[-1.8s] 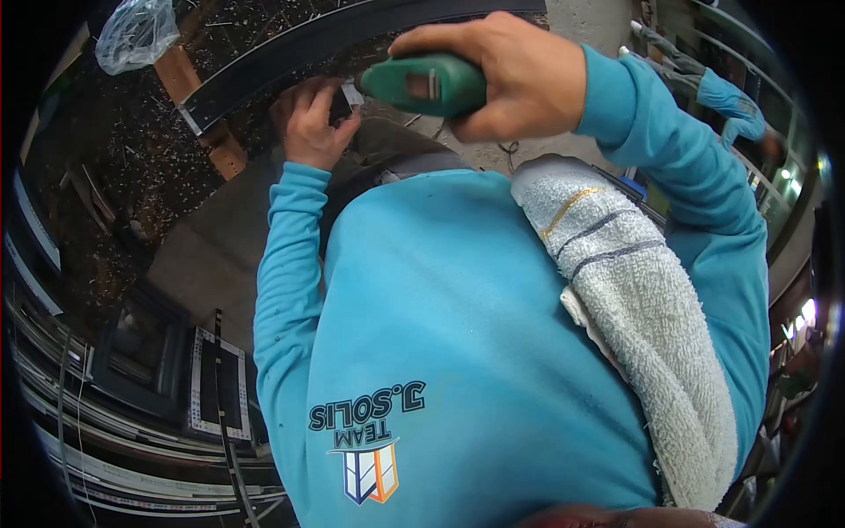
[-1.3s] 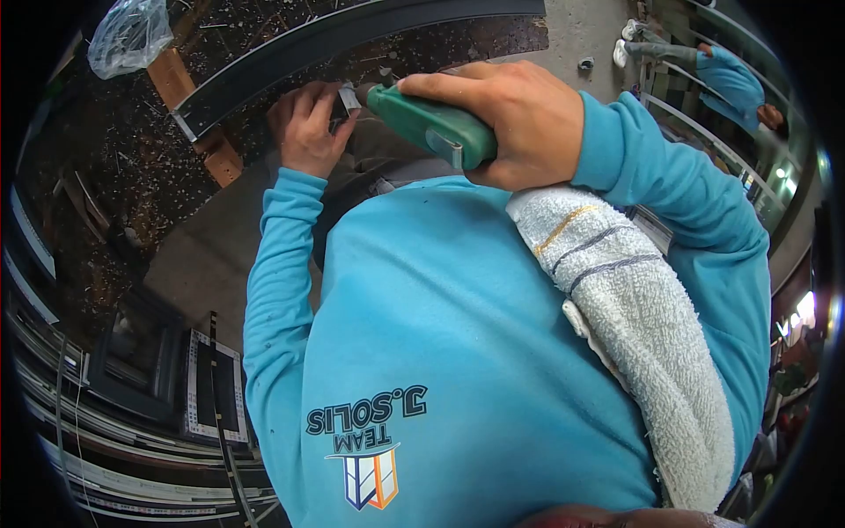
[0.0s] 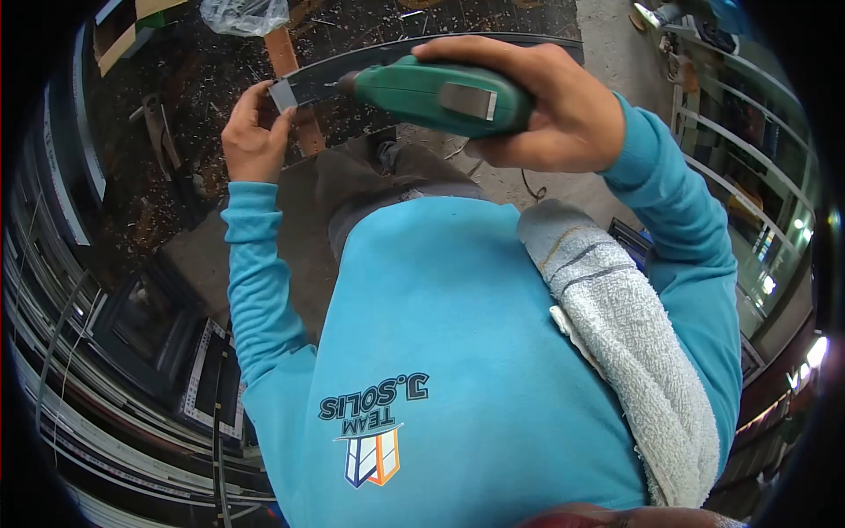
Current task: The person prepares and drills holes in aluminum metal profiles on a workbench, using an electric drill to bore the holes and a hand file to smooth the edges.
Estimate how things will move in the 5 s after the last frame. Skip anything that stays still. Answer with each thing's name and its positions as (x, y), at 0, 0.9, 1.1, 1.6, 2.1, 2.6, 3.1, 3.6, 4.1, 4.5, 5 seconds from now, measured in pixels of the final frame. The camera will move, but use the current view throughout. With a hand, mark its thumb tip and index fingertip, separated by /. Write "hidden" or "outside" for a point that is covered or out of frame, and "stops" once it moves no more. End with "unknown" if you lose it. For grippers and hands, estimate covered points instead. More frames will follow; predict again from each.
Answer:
green electric drill: (438, 96) (332, 68) (325, 70) (329, 78) outside outside outside stops
hand rivet gun with black handles: (162, 139) (162, 139) (162, 139) (162, 139) (162, 139) (162, 139) (162, 139) (164, 136) (165, 134) (251, 41) (523, 17)
long dark aluminum profile: (403, 53) (481, 32) (511, 32) (501, 36) (490, 40) (497, 43) stops
small silver rivet: hidden hidden hidden hidden hidden hidden hidden (137, 54) (115, 49) hidden outside
left hand: (290, 104)/(272, 81) (305, 89)/(283, 79) (304, 89)/(283, 82) (303, 87)/(287, 86) (286, 84)/(264, 78) outside outside (141, 56)/(137, 63) (150, 274)/(155, 276) unknown
right hand: (489, 141)/(433, 60) (392, 115)/(336, 39) (385, 109)/(325, 38) (390, 105)/(320, 44) outside outside outside (170, 184)/(161, 160) (158, 155)/(166, 109) (238, 96)/(197, 21) (510, 53)/outside

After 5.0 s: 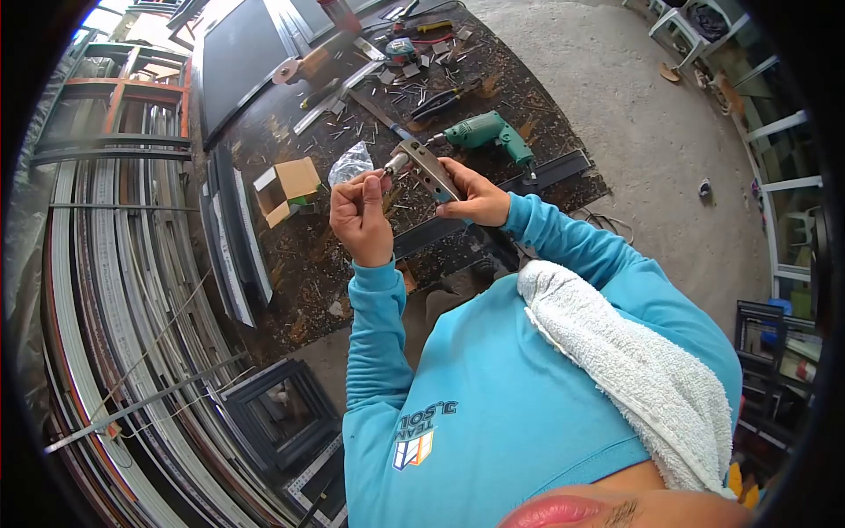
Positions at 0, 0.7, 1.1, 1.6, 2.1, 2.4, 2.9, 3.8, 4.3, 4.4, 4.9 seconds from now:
hand rivet gun with black handles: (446, 187) (461, 228) (462, 245) (432, 251) (419, 256) (398, 262) (404, 273) (400, 264) (414, 268) (419, 270) (404, 278)
long dark aluminum profile: (512, 191) (512, 191) (512, 191) (459, 216) (458, 215) (454, 218) (454, 219) (462, 214) (468, 217) (470, 216) (476, 214)
left hand: (369, 179)/(369, 188) (395, 221)/(404, 232) (413, 246)/(420, 248) (394, 263)/(380, 245) (397, 252)/(383, 246) stops
right hand: (440, 213)/(424, 163) (499, 244)/(450, 202) (478, 259)/(477, 252) (424, 256)/(425, 245) (422, 262)/(426, 252) (422, 270)/(420, 253) (407, 271)/(412, 263) (423, 285)/(431, 262) (441, 302)/(439, 288) (448, 305)/(447, 296) (450, 312)/(449, 295)

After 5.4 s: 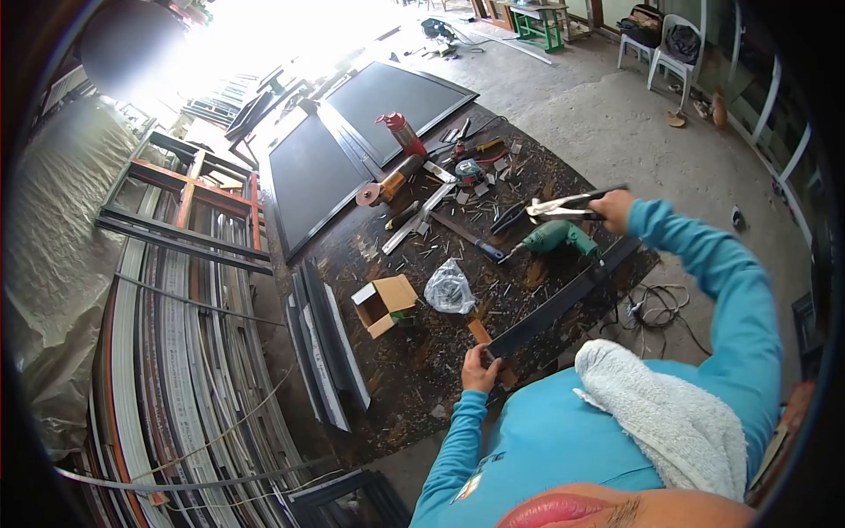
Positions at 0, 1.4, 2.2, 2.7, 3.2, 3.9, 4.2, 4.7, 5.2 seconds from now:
green electric drill: (554, 236) (553, 293) (509, 341) (506, 344) (511, 340) (550, 243) stops
hand rivet gun with black handles: (570, 207) hidden hidden (533, 207) (533, 207) (533, 207) (532, 206) (526, 193) (570, 228)
long dark aluminum profile: (568, 298) (537, 322) (559, 298) (582, 282) (572, 288) (558, 303) stops
left hand: (499, 360)/(486, 346) (497, 358)/(486, 335) (496, 357)/(485, 338) (495, 356)/(485, 339) (497, 359)/(486, 341) (449, 297)/(442, 297) (445, 300)/(437, 298) (442, 303)/(435, 303) (436, 304)/(432, 310)
right hand: (606, 222)/(601, 213) (583, 308)/(546, 278) (529, 350)/(505, 327) (523, 349)/(506, 338) (532, 343)/(502, 333) (556, 233)/(560, 240) (551, 213)/(546, 199) (541, 209)/(537, 206) (607, 220)/(592, 222)

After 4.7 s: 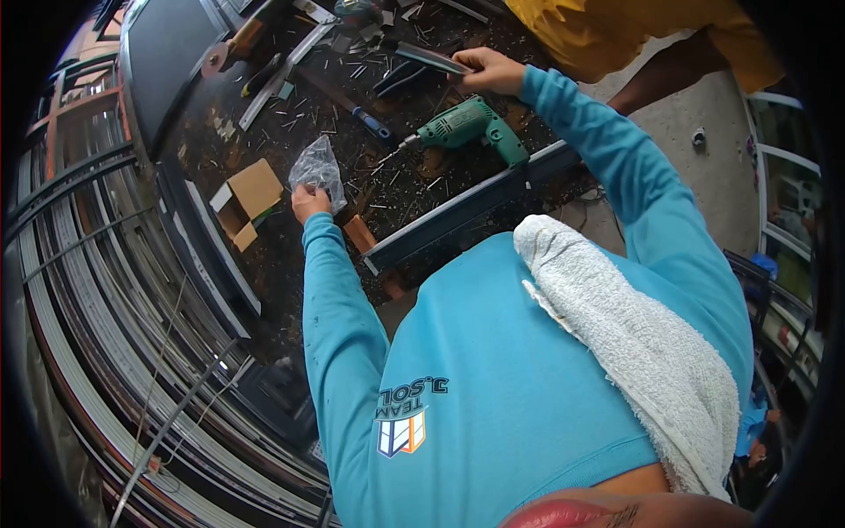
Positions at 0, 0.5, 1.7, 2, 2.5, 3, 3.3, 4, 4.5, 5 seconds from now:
hand rivet gun with black handles: (436, 59) (498, 184) (469, 240) (474, 291) (412, 289) (387, 296) (403, 281) (401, 282) (404, 299) (408, 291)
small silver rivet: hidden (306, 198) (406, 258) (433, 292) hidden hidden hidden hidden hidden hidden
left hand: (315, 188)/(307, 188) (306, 198)/(302, 206) (389, 258)/(393, 254) (421, 275)/(436, 283) (380, 288)/(361, 268) (372, 279)/(363, 268) (374, 282)/(358, 268) (373, 283)/(360, 269) (369, 280)/(357, 267) (368, 277)/(357, 263)
right hand: (457, 87)/(452, 81) (568, 183)/(541, 174) (486, 248)/(473, 239) (514, 285)/(494, 264) (418, 300)/(422, 283) (408, 305)/(422, 292) (401, 303)/(418, 288) (423, 300)/(412, 264) (427, 323)/(427, 314) (435, 317)/(431, 307)

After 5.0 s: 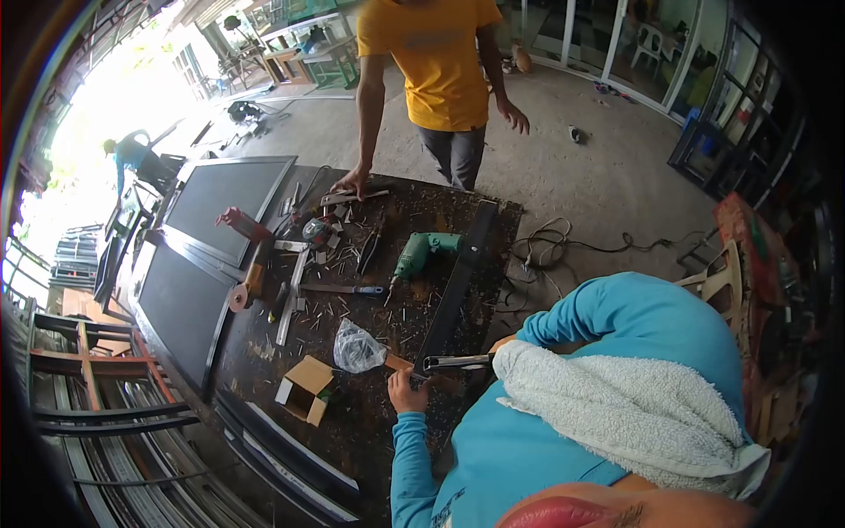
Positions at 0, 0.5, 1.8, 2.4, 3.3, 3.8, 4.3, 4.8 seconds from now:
hand rivet gun with black handles: (458, 362) (469, 343) (429, 304) (444, 305) hidden hidden hidden hidden
long dark aluminum profile: (457, 288) (462, 280) (482, 240) (482, 240) hidden hidden hidden hidden
left hand: (428, 382)/(412, 371) (434, 379)/(414, 372) (475, 347)/(461, 341) (508, 324)/(500, 318) (598, 242)/(594, 240) (637, 163)/(635, 161) (674, 144)/(672, 142) (704, 145)/(702, 144)
right hand: (496, 373)/(490, 372) (499, 359)/(494, 357) (434, 303)/(423, 293) (608, 337)/(608, 335) (680, 289)/(679, 290) (685, 231)/(684, 233) (706, 186)/(706, 188) (750, 178)/(751, 180)

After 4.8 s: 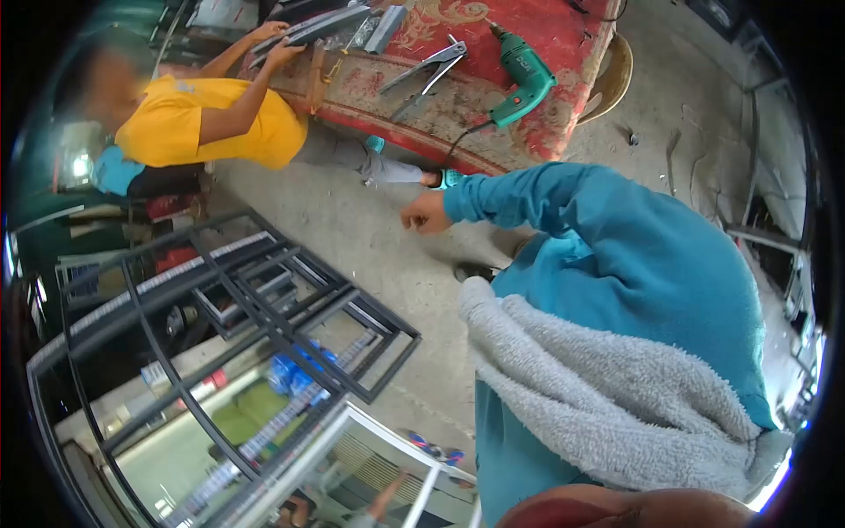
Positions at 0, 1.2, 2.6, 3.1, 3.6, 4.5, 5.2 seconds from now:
left hand: (459, 354)/(459, 357) (346, 37)/(334, 38) (344, 6)/(327, 8) (344, 19)/(322, 21) (336, 20)/(311, 24) (343, 3)/outside (342, 18)/(320, 12)
right hand: (421, 232)/(409, 227) (455, 46)/(470, 39) stops

